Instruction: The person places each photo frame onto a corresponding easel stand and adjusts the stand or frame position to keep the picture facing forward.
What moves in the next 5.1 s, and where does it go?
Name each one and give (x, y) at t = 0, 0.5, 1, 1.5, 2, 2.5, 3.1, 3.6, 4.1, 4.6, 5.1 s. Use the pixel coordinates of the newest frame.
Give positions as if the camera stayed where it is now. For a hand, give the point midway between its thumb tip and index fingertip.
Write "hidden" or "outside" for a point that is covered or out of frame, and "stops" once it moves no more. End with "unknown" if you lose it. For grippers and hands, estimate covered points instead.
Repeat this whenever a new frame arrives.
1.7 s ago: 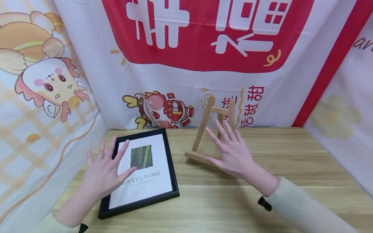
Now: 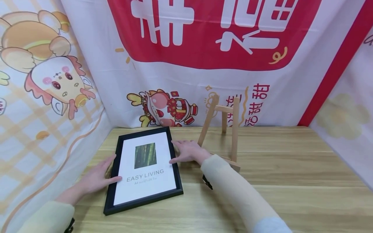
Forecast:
black photo frame with bamboo picture: (145, 168) (145, 167) (145, 167) (145, 167) (142, 162) (142, 152) (144, 145) (153, 136) (176, 123) (201, 110) (221, 98)
left hand: (117, 165) (115, 166) (115, 168) (115, 166) (111, 158) (107, 149) (108, 145) (116, 136) (138, 122) (164, 106) (180, 95)
right hand: (168, 150) (169, 153) (170, 154) (170, 154) (167, 151) (167, 141) (171, 132) (184, 125) (207, 118) (234, 112) (251, 110)

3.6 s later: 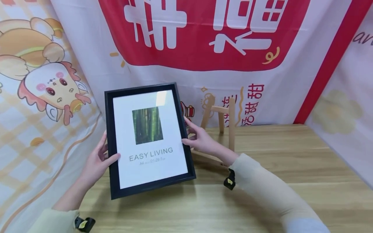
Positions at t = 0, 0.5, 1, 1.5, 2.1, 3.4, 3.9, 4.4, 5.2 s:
black photo frame with bamboo picture: (149, 139) (171, 125) (196, 112) (215, 99) (220, 107) (222, 115) (222, 114) (222, 114) (212, 115)
small wooden easel stand: (217, 135) (217, 135) (217, 135) (217, 135) (217, 135) (217, 135) (217, 135) (211, 161) (209, 163)
left hand: (113, 140) (134, 126) (159, 108) (175, 97) (181, 103) (185, 112) (181, 136) (183, 141) (178, 150)
right hand: (180, 127) (203, 119) (228, 113) (245, 111) (250, 117) (249, 128) (244, 150) (240, 157) (237, 150)

